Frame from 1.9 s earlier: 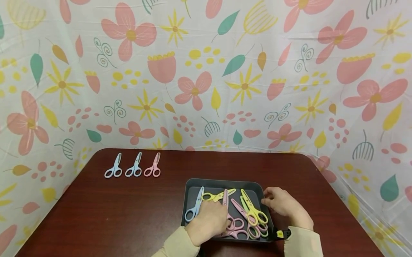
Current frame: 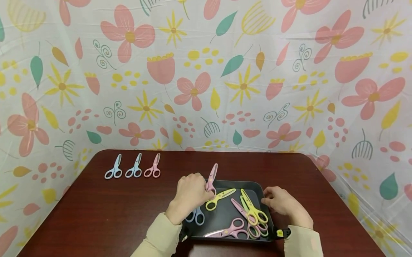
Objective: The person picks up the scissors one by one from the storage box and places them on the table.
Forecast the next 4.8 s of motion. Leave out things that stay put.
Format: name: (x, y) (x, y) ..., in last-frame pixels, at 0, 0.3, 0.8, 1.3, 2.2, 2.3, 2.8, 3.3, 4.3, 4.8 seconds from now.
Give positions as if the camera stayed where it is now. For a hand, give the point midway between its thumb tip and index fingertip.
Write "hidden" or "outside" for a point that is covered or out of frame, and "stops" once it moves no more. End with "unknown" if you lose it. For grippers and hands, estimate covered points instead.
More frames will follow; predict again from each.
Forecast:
pink craft scissors: (210, 183) (205, 176) (194, 169) (182, 162) (177, 163) (177, 163) (176, 165) stops
left hand: (213, 193) (208, 187) (199, 179) (189, 173) (183, 171) (183, 171) (182, 172) (179, 172) (179, 170) (185, 174)

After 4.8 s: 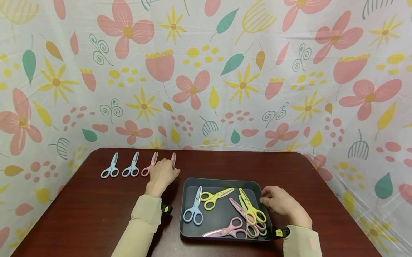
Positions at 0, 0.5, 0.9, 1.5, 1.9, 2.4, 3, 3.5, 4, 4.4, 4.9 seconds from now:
yellow craft scissors: (216, 196) (216, 196) (216, 196) (216, 196) (217, 196) (216, 196) (216, 197) (220, 188) (220, 177) (212, 168) (199, 163)
left hand: (183, 173) (195, 184) (205, 198) (215, 202) (218, 197) (215, 198) (217, 199) (218, 194) (219, 187) (212, 178) (203, 169)

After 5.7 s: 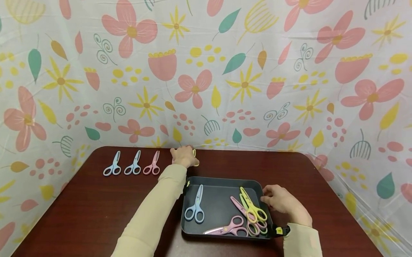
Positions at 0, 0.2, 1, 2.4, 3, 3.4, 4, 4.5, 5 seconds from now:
left hand: (201, 158) (201, 159) (203, 168) (202, 166) (203, 174) (202, 178) (192, 188) (193, 196) (192, 197)

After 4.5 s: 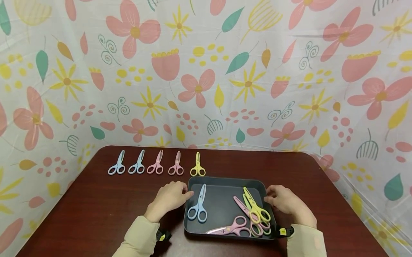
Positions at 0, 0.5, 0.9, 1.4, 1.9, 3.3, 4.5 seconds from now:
yellow craft scissors: (256, 207) (256, 207) (256, 207) (256, 207) (256, 207) (247, 207) (233, 178)
right hand: (271, 198) (271, 197) (271, 196) (273, 189) (264, 197) (263, 220) (250, 187)

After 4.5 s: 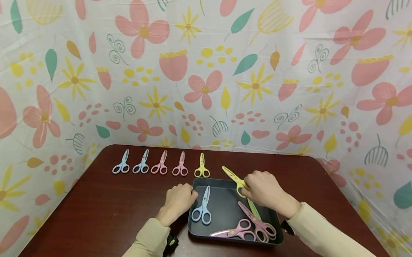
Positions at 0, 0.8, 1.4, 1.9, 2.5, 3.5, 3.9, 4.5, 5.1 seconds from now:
yellow craft scissors: (238, 181) (222, 160) (223, 163) (219, 165) stops
right hand: (255, 190) (231, 167) (231, 167) (227, 169) (225, 172) (229, 168) (237, 164) (243, 179) (249, 199)

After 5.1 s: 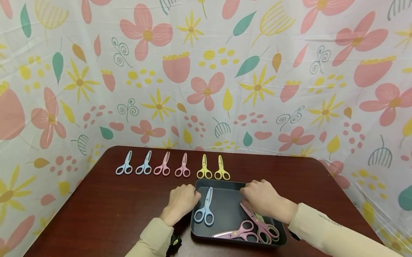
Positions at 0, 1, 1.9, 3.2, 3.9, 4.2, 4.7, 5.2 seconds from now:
pink craft scissors: (259, 222) (258, 220) (253, 218) (253, 173) (246, 165) (244, 166) (241, 167) (238, 168)
right hand: (251, 200) (274, 235) (273, 230) (265, 183) (257, 171) (254, 173) (251, 172) (246, 172)

